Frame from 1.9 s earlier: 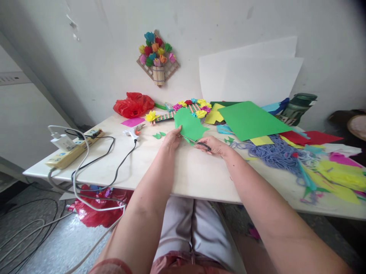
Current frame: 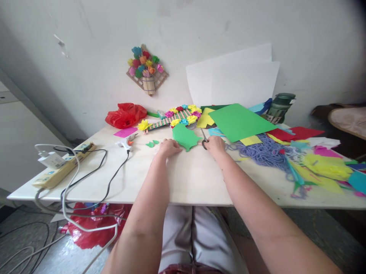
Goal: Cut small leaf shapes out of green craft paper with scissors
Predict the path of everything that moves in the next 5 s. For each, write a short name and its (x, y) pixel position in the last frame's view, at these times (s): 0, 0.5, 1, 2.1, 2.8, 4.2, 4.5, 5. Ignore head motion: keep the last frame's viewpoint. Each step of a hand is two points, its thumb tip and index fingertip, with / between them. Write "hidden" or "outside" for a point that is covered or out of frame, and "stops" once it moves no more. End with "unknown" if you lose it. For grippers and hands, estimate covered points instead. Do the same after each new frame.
black-handled scissors: (205, 139) (203, 144) (201, 147) stops
small green paper leaf: hidden (179, 142) (190, 146) (190, 144) (190, 142) (187, 142) (188, 143) (161, 134)
left hand: (181, 150)/(178, 149) (186, 142)/(182, 141) (193, 145)/(187, 144) (191, 143)/(188, 144) (189, 140)/(187, 144) (185, 134)/(184, 141) (190, 139)/(188, 142) (161, 137)/(161, 139)
right hand: (200, 142)/(207, 143) (201, 147)/(205, 145) (193, 139)/(194, 145) (191, 142)/(192, 141) (190, 139)/(195, 143) (191, 140)/(194, 142) (191, 141)/(194, 141) (194, 137)/(196, 142)

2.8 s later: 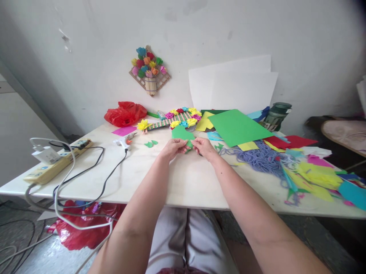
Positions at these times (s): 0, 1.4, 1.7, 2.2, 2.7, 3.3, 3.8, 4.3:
small green paper leaf: (189, 145) (187, 144) (188, 146) (161, 135) (158, 139) (155, 144) stops
left hand: (189, 142)/(186, 146) (185, 136)/(183, 143) (189, 141)/(187, 144) (161, 138)/(160, 139) (167, 137)/(163, 134) (181, 141)/(178, 136) (180, 139)/(172, 131) (181, 138)/(176, 139)
right hand: (189, 141)/(194, 146) (190, 143)/(193, 145) (191, 143)/(193, 143) (193, 140)/(195, 144) (200, 141)/(198, 142) (197, 145)/(195, 144) (195, 141)/(195, 139) (193, 142)/(194, 140)

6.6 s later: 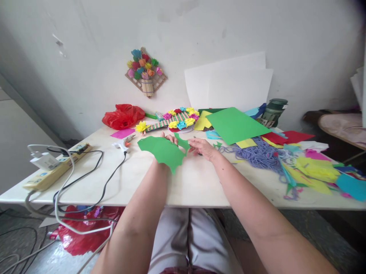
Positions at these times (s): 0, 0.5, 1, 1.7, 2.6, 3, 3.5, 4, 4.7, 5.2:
green paper piece with scalloped edges: (164, 151) (171, 140) (176, 127) (189, 128) (182, 126) (181, 126) (181, 125) (185, 125) (182, 130) (176, 126)
left hand: (164, 131)/(171, 142) (180, 137)/(182, 139) (189, 142)/(188, 140) (189, 144)/(189, 142) (189, 146)/(189, 146) (191, 147)/(189, 148) (190, 147)/(189, 148) (191, 146)/(189, 147) (192, 146)/(192, 153) (190, 144)/(187, 149)
right hand: (189, 143)/(187, 142) (191, 141)/(194, 141) (193, 139)/(194, 139) (192, 142)/(194, 141) (190, 140)/(197, 144) (191, 140)/(196, 145) (194, 138)/(196, 139) (194, 137)/(198, 143) (197, 136)/(200, 143) (193, 137)/(195, 143)

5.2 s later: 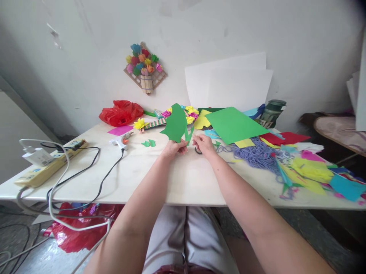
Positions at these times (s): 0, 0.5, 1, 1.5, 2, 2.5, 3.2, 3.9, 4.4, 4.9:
green paper piece with scalloped edges: (176, 124) (174, 124) (179, 127) (179, 125) (175, 140) (172, 139) (185, 123) (176, 135) (172, 134) (170, 135)
left hand: (189, 142)/(186, 147) (189, 142)/(185, 145) (190, 142)/(187, 145) (191, 145)/(189, 145) (188, 142)/(191, 142) (187, 142)/(187, 142) (186, 138)/(183, 142) (179, 134)/(178, 138) (178, 135)/(177, 137) (175, 135)/(174, 137)
right hand: (192, 135)/(194, 142) (191, 137)/(192, 142) (193, 137)/(196, 142) (193, 136)/(196, 140) (191, 138)/(194, 141) (188, 140)/(189, 139) (185, 142)/(190, 146) (198, 143)/(199, 144) (203, 148)/(201, 145) (194, 141)/(196, 141)

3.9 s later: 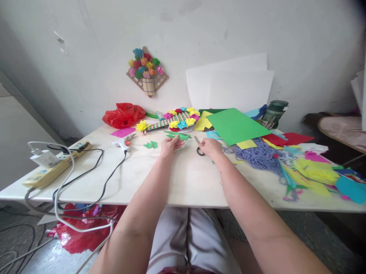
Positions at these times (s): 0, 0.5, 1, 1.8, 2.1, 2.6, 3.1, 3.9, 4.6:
black-handled scissors: (200, 147) (200, 145) (201, 142) (193, 145) stops
green paper piece with scalloped edges: (178, 136) (174, 136) (172, 136) (170, 136) (171, 135) (174, 136) (174, 136) (175, 137) (177, 136)
right hand: (200, 144)/(201, 145) (204, 149)/(203, 146) (195, 142)/(198, 142) (191, 145)/(192, 151) (189, 144)/(191, 149) (189, 143)/(191, 149) (188, 144)/(189, 147) (189, 144)/(190, 149) (191, 148)/(193, 151)

